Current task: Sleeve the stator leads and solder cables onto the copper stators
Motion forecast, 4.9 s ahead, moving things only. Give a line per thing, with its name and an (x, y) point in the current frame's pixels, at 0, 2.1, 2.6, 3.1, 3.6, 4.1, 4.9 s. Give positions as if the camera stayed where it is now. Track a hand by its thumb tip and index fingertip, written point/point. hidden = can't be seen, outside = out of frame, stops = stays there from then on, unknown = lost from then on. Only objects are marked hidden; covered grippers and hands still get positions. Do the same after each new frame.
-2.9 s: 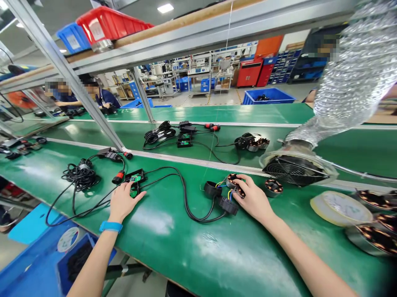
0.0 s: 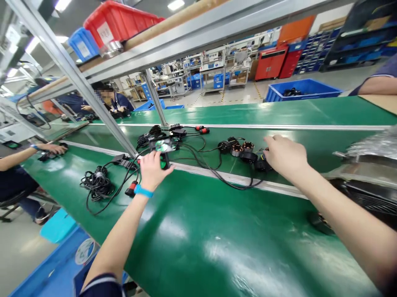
wired copper stators with black caps: (262, 160) (250, 161) stops
black cable bundle with controller box: (160, 155) hidden hidden (188, 148) stops
right hand: (265, 149)/(264, 146) (227, 239)/(220, 237) (210, 243)/(213, 244) (263, 265)/(257, 259) outside outside/(373, 282) outside

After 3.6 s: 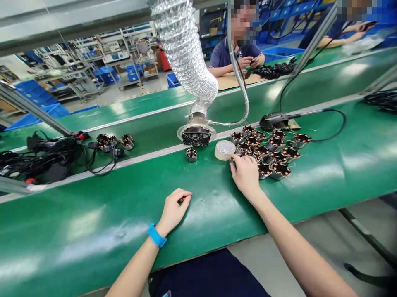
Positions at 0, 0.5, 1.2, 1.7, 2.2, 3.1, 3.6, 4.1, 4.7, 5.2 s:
copper-wound stator: (241, 157) (196, 186) (199, 195) (194, 196) (193, 195) (182, 178) stops
copper-wound stator: hidden hidden hidden hidden hidden (211, 192) (193, 200) (194, 204) (201, 210) (199, 209)
left hand: (189, 195)/(193, 197) (193, 187)/(192, 179) (191, 184)/(190, 188) (195, 184)/(189, 184) (189, 201)/(185, 191) (173, 189)/(169, 186) unknown
right hand: (231, 163)/(228, 157) (194, 192)/(195, 175) (189, 202)/(196, 191) (185, 207)/(191, 190) (224, 186)/(232, 166) (206, 198)/(213, 179) (192, 218)/(200, 181) (192, 220)/(199, 194) (198, 215)/(198, 200) (195, 215)/(194, 200)

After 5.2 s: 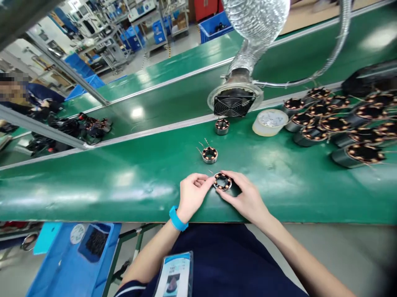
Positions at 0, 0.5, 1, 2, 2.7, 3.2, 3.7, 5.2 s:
copper-wound stator: (223, 182) (219, 153) stops
copper-wound stator: (359, 155) (359, 155) (314, 161) (234, 184) (232, 187) hidden hidden (204, 188)
small blue bin of black sleeves: (96, 242) (96, 242) (96, 242) (96, 242) (96, 242) (96, 242) (92, 249) (144, 174)
left hand: (214, 175)/(210, 179) (219, 180)/(219, 171) (229, 166)/(226, 158) (216, 165)/(214, 165) (234, 173)/(236, 172) (143, 195)/(153, 204) (86, 266)/(93, 266) (149, 172)/(149, 172)
right hand: (220, 186)/(221, 172) (230, 168)/(246, 143) (313, 165)/(309, 163) (227, 189)/(229, 171) (232, 195)/(230, 178) unknown

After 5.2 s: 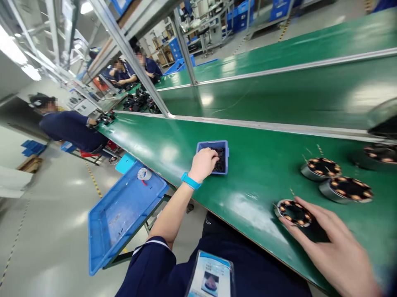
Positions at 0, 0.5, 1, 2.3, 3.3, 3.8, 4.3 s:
thin black sleeve: hidden hidden hidden (273, 201) (274, 201) (283, 204) (281, 206)
left hand: (218, 158)/(217, 158) (213, 152)/(215, 149) (220, 151)/(220, 146) (266, 200)/(270, 188) (268, 202)/(270, 184) (275, 206)/(282, 190) (269, 181)/(263, 163)
right hand: (288, 219)/(292, 199) (287, 217)/(295, 198) (287, 216)/(296, 196) stops

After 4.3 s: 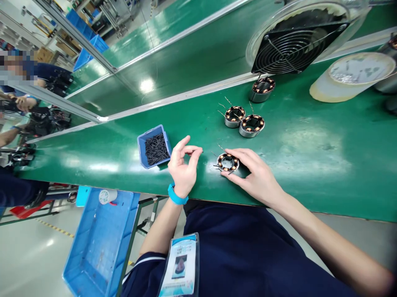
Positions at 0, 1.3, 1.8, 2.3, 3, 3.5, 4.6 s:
left hand: (199, 151)/(188, 138) (208, 151)/(200, 137) (215, 157)/(211, 138) (220, 139)/(212, 126) (219, 142)/(213, 128) (221, 140)/(214, 126) (221, 142)/(216, 128)

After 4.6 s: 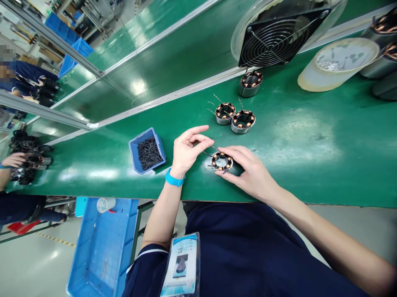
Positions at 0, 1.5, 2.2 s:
copper-wound stator: (222, 162) (234, 162) (237, 163)
thin black sleeve: (211, 166) (220, 167) hidden
thin black sleeve: (210, 155) (220, 156) hidden
left hand: (213, 142)/(207, 127) (214, 150)/(214, 157) (228, 148)/(225, 160)
right hand: (218, 170)/(216, 149) (230, 168)/(231, 151) (235, 169)/(233, 151)

